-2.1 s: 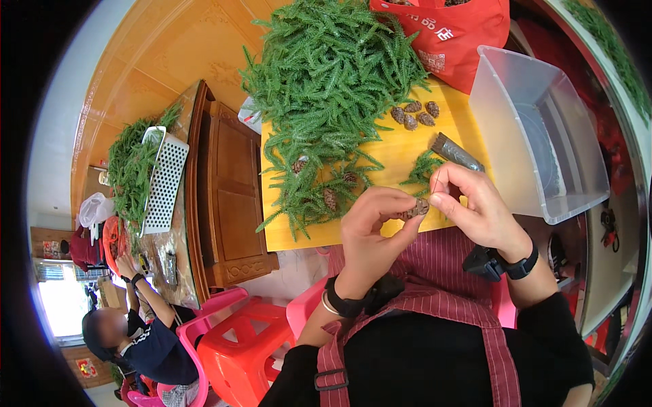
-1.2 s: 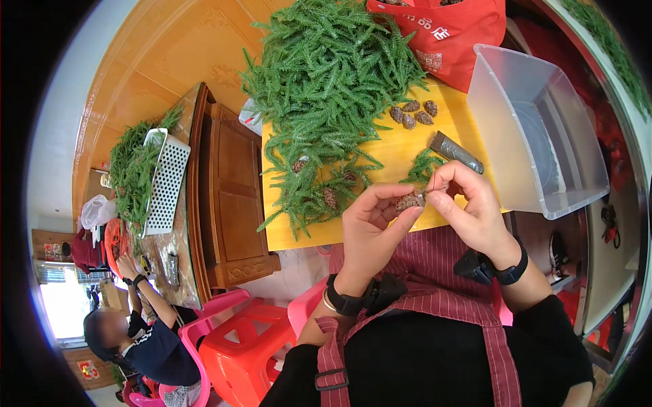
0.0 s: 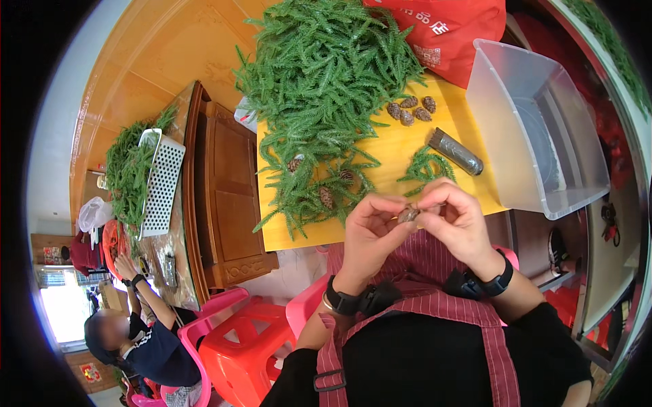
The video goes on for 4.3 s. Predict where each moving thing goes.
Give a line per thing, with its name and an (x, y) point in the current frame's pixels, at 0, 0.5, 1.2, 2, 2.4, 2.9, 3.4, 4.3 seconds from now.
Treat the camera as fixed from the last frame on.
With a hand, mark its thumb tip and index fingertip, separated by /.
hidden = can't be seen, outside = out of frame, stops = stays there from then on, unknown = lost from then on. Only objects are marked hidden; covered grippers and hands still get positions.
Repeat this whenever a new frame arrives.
small brown pine cone: (409, 215) (430, 206) (456, 194) (451, 204) (440, 204) (463, 176) (448, 175) (452, 175)
green artificial pine sprig: (425, 167) (425, 167) (425, 167) (428, 175) (420, 179) (403, 186) (415, 192) (420, 186)
left hand: (408, 224)/(398, 207) (405, 236)/(408, 216) (407, 187)/(401, 168) (415, 190)/(403, 174) (417, 199)/(399, 175) (388, 188)/(371, 169) (396, 195)/(385, 175) (406, 198)/(399, 182)
right hand: (421, 219)/(421, 208) (411, 232)/(415, 229) (464, 190)/(464, 189) (459, 199)/(460, 198) (451, 201)/(452, 199) (467, 168)/(469, 168) (456, 162)/(452, 152) (439, 190)/(443, 168)

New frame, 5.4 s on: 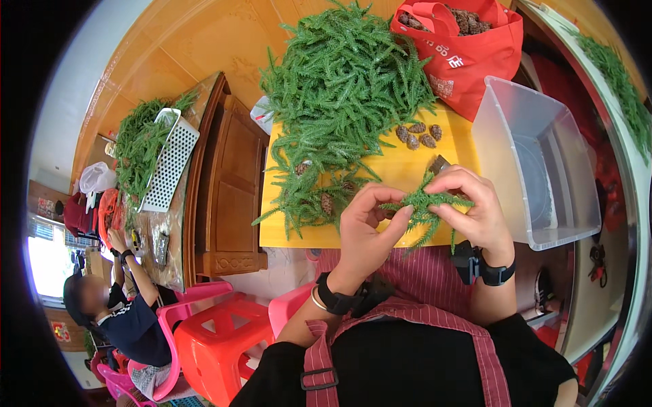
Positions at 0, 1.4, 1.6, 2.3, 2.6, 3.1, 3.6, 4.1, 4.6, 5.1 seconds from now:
small brown pine cone: hidden (436, 202) hidden hidden hidden hidden (446, 198) (448, 194) (444, 196) (441, 197)
green artificial pine sprig: (424, 202) (414, 200) (415, 203) (415, 205) (414, 204) (419, 204) (421, 208) (422, 205) (416, 201) (411, 199)
left hand: (407, 211)/(403, 196) (400, 219)/(396, 210) (399, 219)/(399, 214) (388, 211)/(385, 197) (388, 209)/(384, 192) (401, 218)/(401, 199) (406, 220)/(406, 205) (409, 222)/(409, 204) (407, 218)/(398, 193) (396, 210)/(384, 192)
right hand: (437, 208)/(431, 190) (431, 222)/(440, 218) (426, 227)/(440, 210) (418, 233)/(426, 192) (429, 218)/(429, 190) (434, 207)/(432, 188) (437, 206)/(434, 186) (436, 201)/(435, 181) (434, 201)/(432, 179) (427, 204)/(428, 181)

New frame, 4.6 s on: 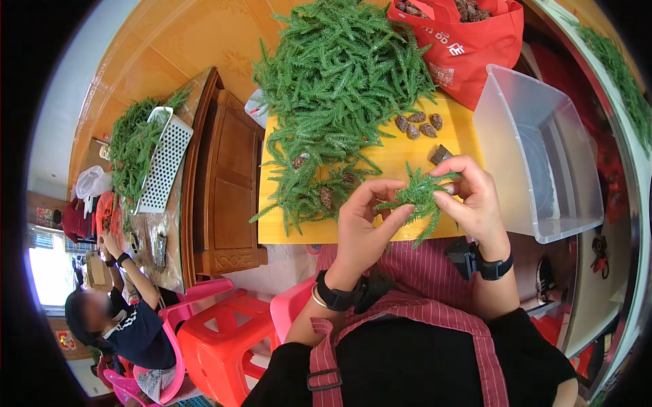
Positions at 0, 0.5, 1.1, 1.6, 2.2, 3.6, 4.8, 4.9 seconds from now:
left hand: (410, 211)/(400, 185) (398, 203)/(386, 184) (392, 202)/(382, 181) (427, 217)/(388, 161) (424, 211)/(387, 161) (407, 209)/(392, 160) (395, 199)/(384, 172) (394, 198)/(386, 175)
right hand: (438, 193)/(436, 171) (430, 197)/(432, 172) (428, 200)/(417, 174) (428, 190)/(435, 177) (422, 189)/(434, 180) (422, 188)/(434, 190) (426, 192)/(427, 182) (426, 192)/(426, 182)

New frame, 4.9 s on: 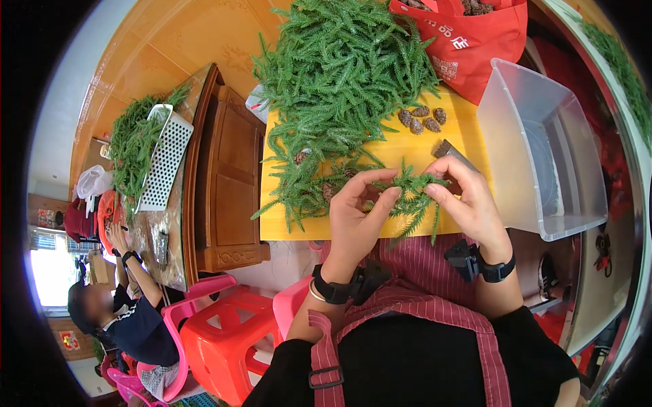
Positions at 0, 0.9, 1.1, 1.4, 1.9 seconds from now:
green artificial pine sprig: (413, 192) (395, 185) (398, 187) stops
left hand: (397, 194)/(390, 170) (380, 182)/(375, 175) stops
right hand: (430, 188)/(430, 177) (416, 193)/(414, 174) (419, 188)/(418, 174) (419, 185)/(415, 176) (417, 194)/(411, 177)

